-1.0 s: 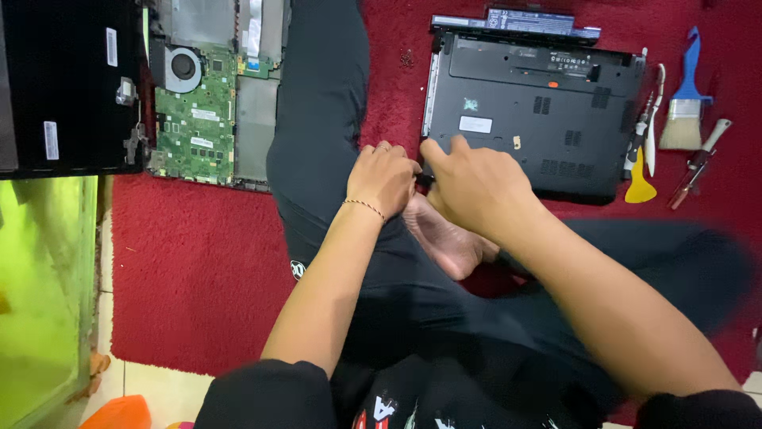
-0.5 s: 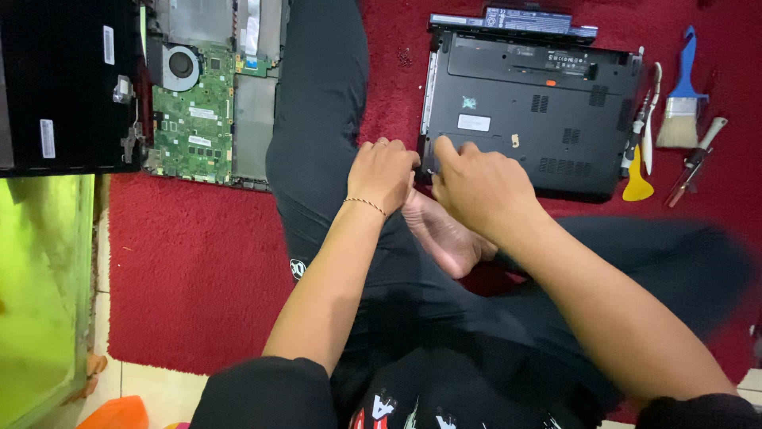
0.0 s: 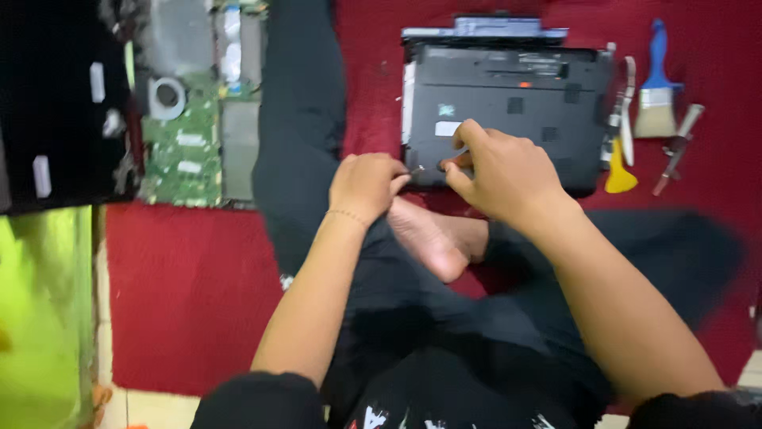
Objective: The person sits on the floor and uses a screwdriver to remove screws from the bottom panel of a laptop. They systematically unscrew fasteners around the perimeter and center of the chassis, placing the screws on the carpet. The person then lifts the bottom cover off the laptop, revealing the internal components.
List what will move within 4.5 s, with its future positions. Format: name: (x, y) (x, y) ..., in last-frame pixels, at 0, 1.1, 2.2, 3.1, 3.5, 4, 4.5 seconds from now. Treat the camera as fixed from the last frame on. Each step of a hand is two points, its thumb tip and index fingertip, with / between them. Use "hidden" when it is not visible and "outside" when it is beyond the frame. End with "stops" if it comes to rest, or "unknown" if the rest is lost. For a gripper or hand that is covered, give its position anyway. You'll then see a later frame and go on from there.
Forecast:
screwdriver with reddish-brown handle: (448, 164) (688, 88) (639, 110) stops
black laptop bottom cover: (505, 137) (505, 137) (505, 137) (507, 138) (510, 133) (497, 112) (497, 104)
left hand: (405, 176)/(407, 174) (391, 82)/(383, 84) (465, 186)/(469, 137) (458, 183)/(467, 136) (459, 194)/(457, 165) (443, 127)/(454, 120) (419, 121)/(410, 71)
right hand: (453, 169)/(463, 150) (703, 100)/(701, 99) (529, 160)/(534, 134) (454, 164)/(482, 148) (474, 177)/(487, 153) (579, 123)/(596, 89) (565, 116)/(597, 74)

